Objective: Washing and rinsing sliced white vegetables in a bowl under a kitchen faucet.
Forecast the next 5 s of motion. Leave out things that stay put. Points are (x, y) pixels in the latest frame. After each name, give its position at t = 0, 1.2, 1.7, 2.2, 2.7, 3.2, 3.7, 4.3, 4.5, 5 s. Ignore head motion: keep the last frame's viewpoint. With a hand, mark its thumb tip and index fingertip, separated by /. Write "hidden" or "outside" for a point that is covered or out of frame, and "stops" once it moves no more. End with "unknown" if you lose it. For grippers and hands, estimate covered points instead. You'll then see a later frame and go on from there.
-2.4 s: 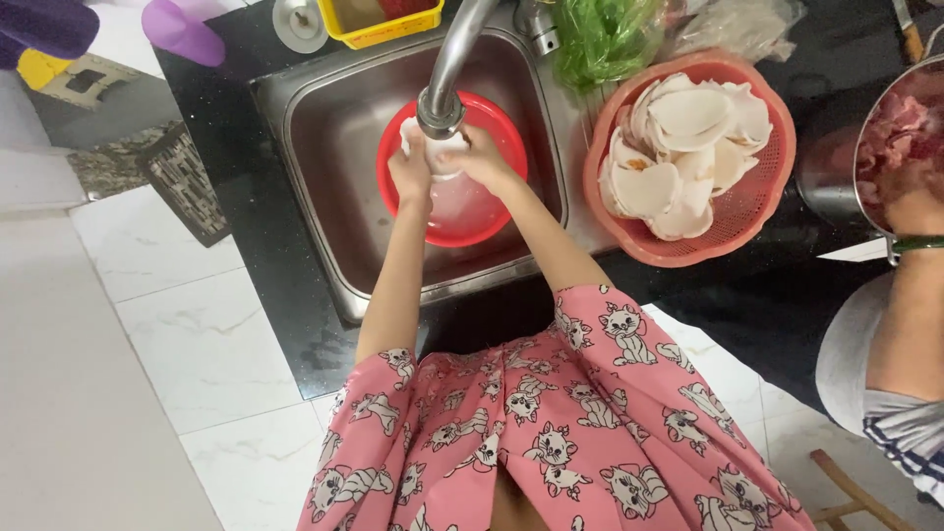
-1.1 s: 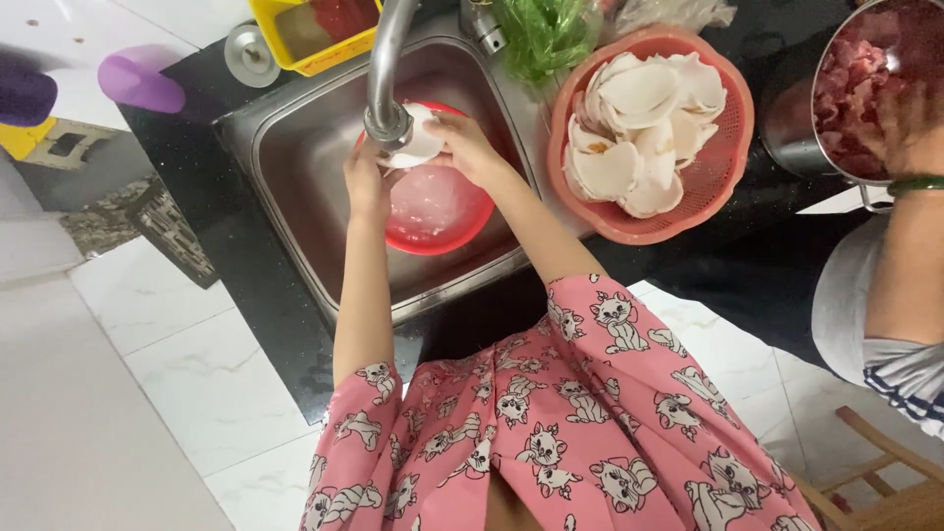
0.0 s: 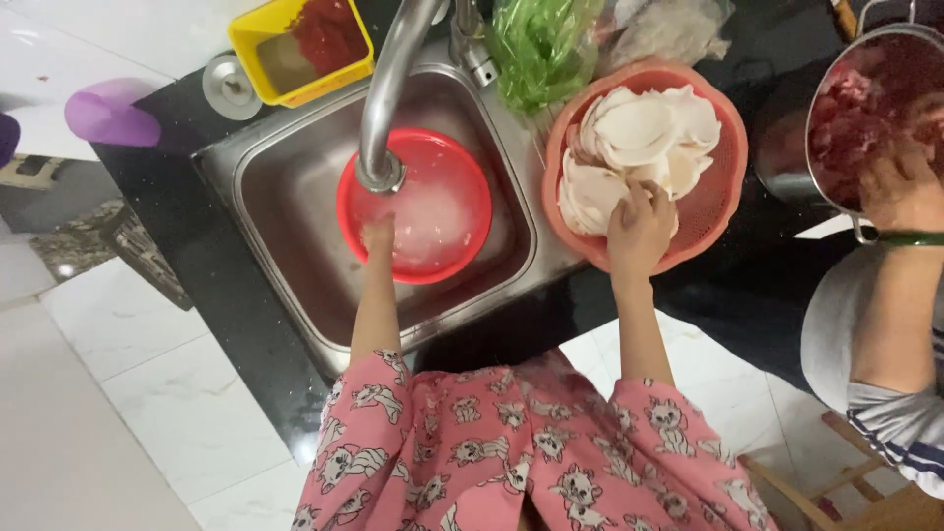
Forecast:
white vegetable slice: hidden (395, 197) (410, 162) (392, 168) (391, 174) (401, 180) (407, 178) (400, 188) (392, 193) (539, 166)
left hand: (395, 208)/(368, 212) (373, 181)/(372, 184) (393, 170)/(378, 165) (380, 174)/(370, 171) (364, 177)/(354, 162) (377, 217)/(371, 175) (385, 170)/(387, 165) (380, 182)/(385, 183) (365, 180)/(378, 179) (393, 224)/(398, 217)
right hand: (624, 202)/(629, 179) (428, 201)/(434, 152) (388, 162)/(400, 152) (394, 166)/(400, 156) (388, 172)/(395, 148) (386, 165)/(389, 148) (397, 166)/(399, 168) (395, 162)/(400, 177) (386, 193)/(395, 196) (548, 190)/(551, 176)

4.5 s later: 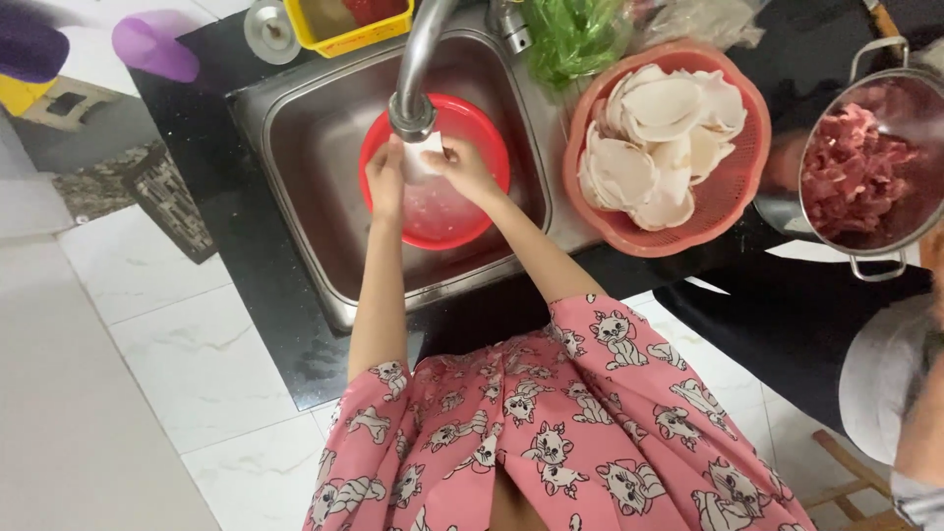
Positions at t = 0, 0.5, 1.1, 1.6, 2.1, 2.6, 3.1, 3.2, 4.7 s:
white vegetable slice: (422, 156) (570, 139) (671, 137) (671, 128) (671, 128) (671, 128) (671, 128) (671, 128) hidden
white vegetable slice: hidden hidden hidden hidden (444, 175) (440, 136) (434, 153) (434, 161) (674, 108)
left hand: (398, 141)/(409, 142) (420, 188)/(424, 183) (422, 192)/(402, 193) (442, 215)/(437, 212) (426, 187)/(436, 167) (417, 144)/(415, 131) (410, 142)/(411, 140) (406, 142)/(405, 143) (436, 157)/(398, 160)
right hand: (418, 154)/(425, 159) (577, 162)/(583, 148) (636, 192)/(632, 153) (582, 251)/(562, 243) (542, 223)/(523, 211) (435, 135)/(433, 122) (435, 126)/(432, 128) (434, 135)/(429, 126) (627, 211)/(610, 201)

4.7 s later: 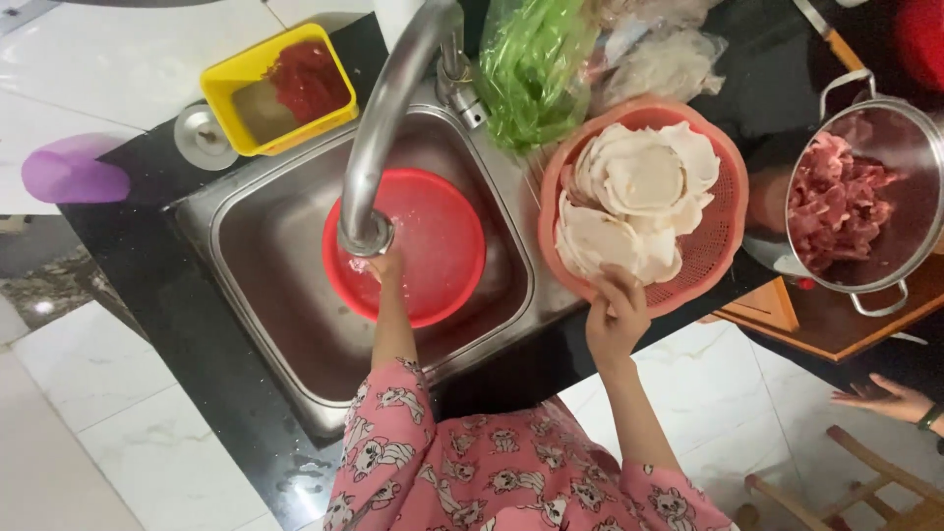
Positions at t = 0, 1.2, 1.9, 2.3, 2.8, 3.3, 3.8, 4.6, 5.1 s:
white vegetable slice: hidden (406, 218) (399, 234) (390, 228) (446, 237) (693, 244) (646, 257) stops
white vegetable slice: hidden hidden hidden hidden hidden hidden hidden (393, 217) (384, 239)
left hand: (402, 226)/(362, 233) (413, 229)/(402, 217) (381, 240)/(327, 220) (341, 205)/(360, 209) (394, 264)/(393, 252) (417, 275)/(396, 260) (428, 286)/(422, 281) (376, 221)/(373, 220) (358, 231)/(366, 225)
right hand: (610, 286)/(591, 279) (503, 267)/(481, 266) (384, 226)/(391, 193) (389, 222)/(385, 201) (463, 237)/(453, 232) (726, 244)/(726, 246) (651, 273)/(659, 270) (427, 238)/(432, 196) (384, 218)/(382, 222)

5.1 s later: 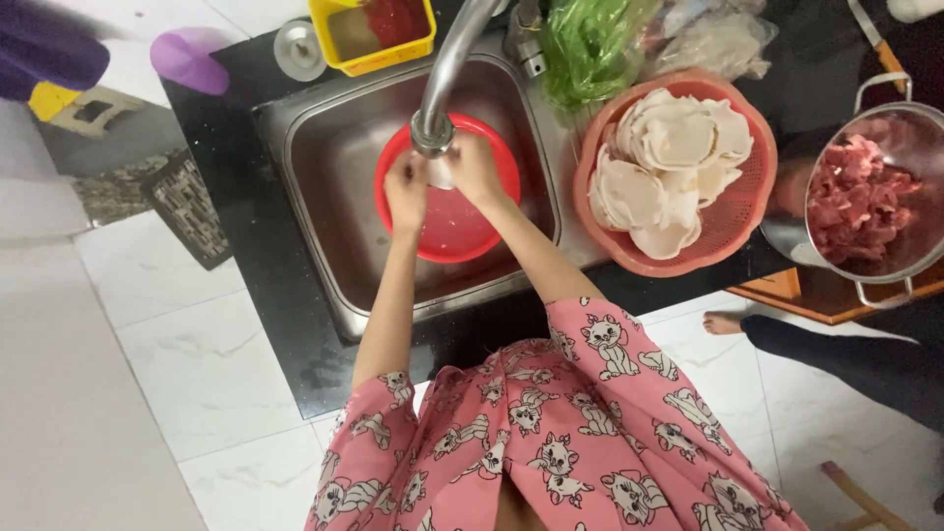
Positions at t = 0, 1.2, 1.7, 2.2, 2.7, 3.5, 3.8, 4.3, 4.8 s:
red plastic bowl: (447, 189) (447, 189) (447, 189) (447, 189) (447, 189) (439, 204) (430, 218) stops
small white vegetable scrap: hidden hidden (487, 229) (651, 246) (668, 249) hidden hidden hidden hidden
left hand: (419, 156)/(426, 154) (553, 63)/(539, 73) (446, 227)/(441, 210) (418, 277)/(414, 261) (410, 264)/(403, 254) (411, 257)/(402, 258) (398, 271)/(391, 270) (399, 269)/(393, 269) (418, 259)/(394, 267)
right hand: (443, 150)/(441, 154) (488, 246)/(487, 246) (498, 227)/(488, 220) (640, 243)/(652, 225) (663, 253)/(679, 242) (599, 276)/(587, 263) (593, 272)/(581, 264) (601, 275)/(588, 262) (608, 275)/(595, 258)

